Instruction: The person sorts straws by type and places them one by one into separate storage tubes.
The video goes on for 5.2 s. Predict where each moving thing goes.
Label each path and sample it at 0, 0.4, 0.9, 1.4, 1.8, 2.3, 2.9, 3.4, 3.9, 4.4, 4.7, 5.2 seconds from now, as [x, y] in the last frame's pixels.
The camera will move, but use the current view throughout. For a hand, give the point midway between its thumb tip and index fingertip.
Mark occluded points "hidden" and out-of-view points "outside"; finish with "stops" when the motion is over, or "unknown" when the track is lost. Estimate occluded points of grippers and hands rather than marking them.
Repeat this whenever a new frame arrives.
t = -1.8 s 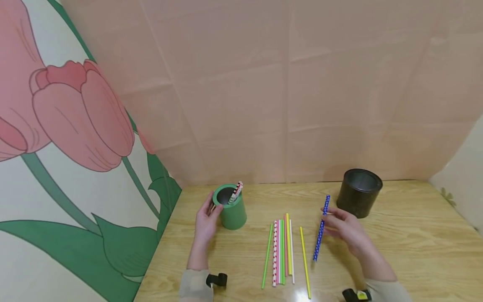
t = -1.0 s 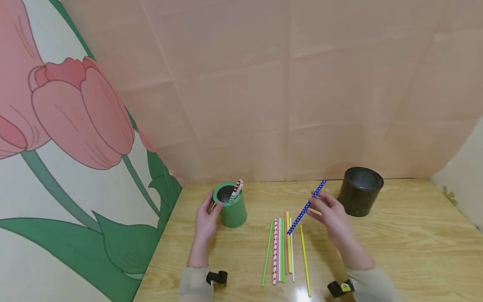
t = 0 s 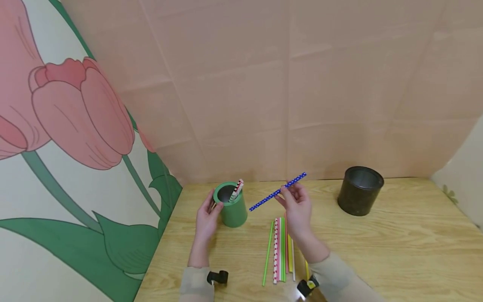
blue polka-dot straw: [278, 191] [276, 189] [271, 185] [261, 182] [254, 183] [246, 184] [244, 187] [224, 198] stops
right hand: [293, 184] [290, 183] [285, 179] [275, 177] [265, 179] [257, 180] [256, 180] [257, 180] [266, 179] [287, 179] [295, 184] [299, 203]

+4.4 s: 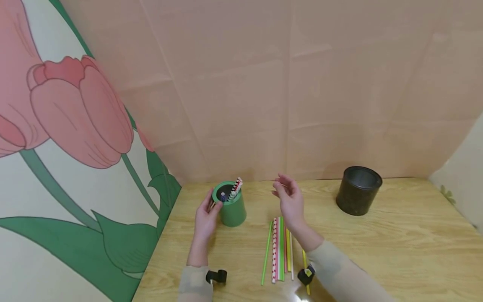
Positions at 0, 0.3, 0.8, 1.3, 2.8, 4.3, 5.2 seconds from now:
right hand: [286, 179] [294, 184] [298, 203] [294, 219] [297, 223] [296, 223] [295, 227]

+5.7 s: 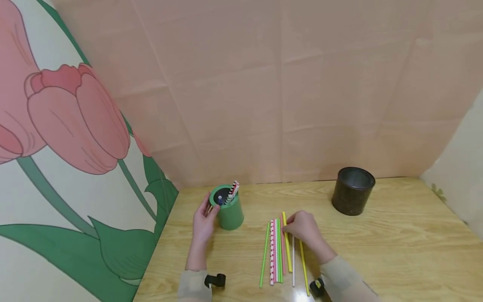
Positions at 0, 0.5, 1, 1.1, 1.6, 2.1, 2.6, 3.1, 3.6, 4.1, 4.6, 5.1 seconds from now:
thick yellow straw: [288, 242] [287, 242] [289, 241] [291, 240] [294, 229] [296, 222] [288, 208] [276, 194] [271, 190] [257, 187] [246, 188] [243, 188]
right hand: [294, 228] [294, 228] [295, 228] [297, 226] [305, 214] [308, 208] [304, 197] [293, 187] [288, 184] [272, 182] [260, 183] [255, 183]

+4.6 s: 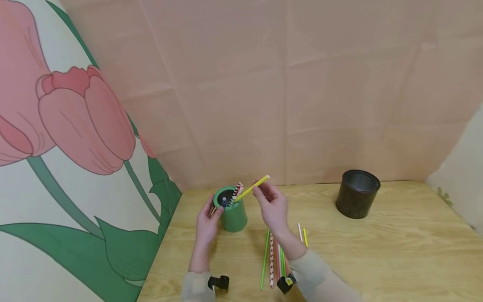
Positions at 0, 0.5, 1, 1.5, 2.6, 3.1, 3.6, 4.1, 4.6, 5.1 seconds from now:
thick yellow straw: [250, 190] [246, 190] [235, 193] stops
right hand: [263, 185] [259, 185] [256, 188] [262, 188] [281, 232] [280, 234] [277, 237] stops

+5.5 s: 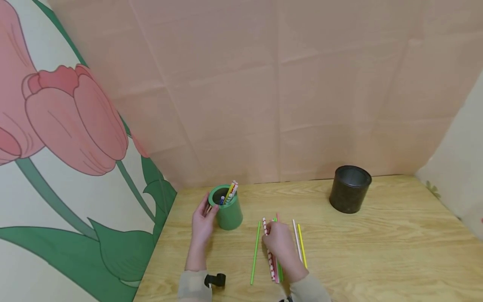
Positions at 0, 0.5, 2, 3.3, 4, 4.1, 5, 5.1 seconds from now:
white straw with red hearts: [269, 250] [271, 249] [268, 192] [238, 184] [233, 192] stops
right hand: [276, 238] [277, 234] [285, 185] [249, 180] [250, 183] [251, 184] [352, 184] [368, 182]

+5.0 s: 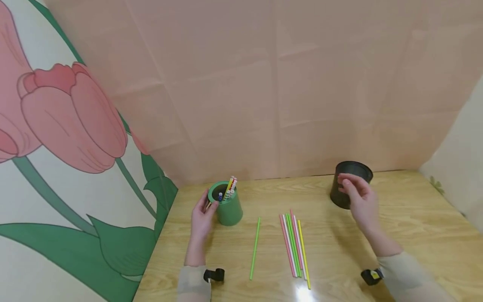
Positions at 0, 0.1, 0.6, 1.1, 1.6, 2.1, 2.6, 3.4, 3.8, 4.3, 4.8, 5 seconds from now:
left hand: [221, 195] [221, 195] [218, 195] [204, 196] [221, 203] [251, 216] [266, 229] stops
right hand: [352, 178] [368, 175] [382, 166] [374, 168] [373, 169] stops

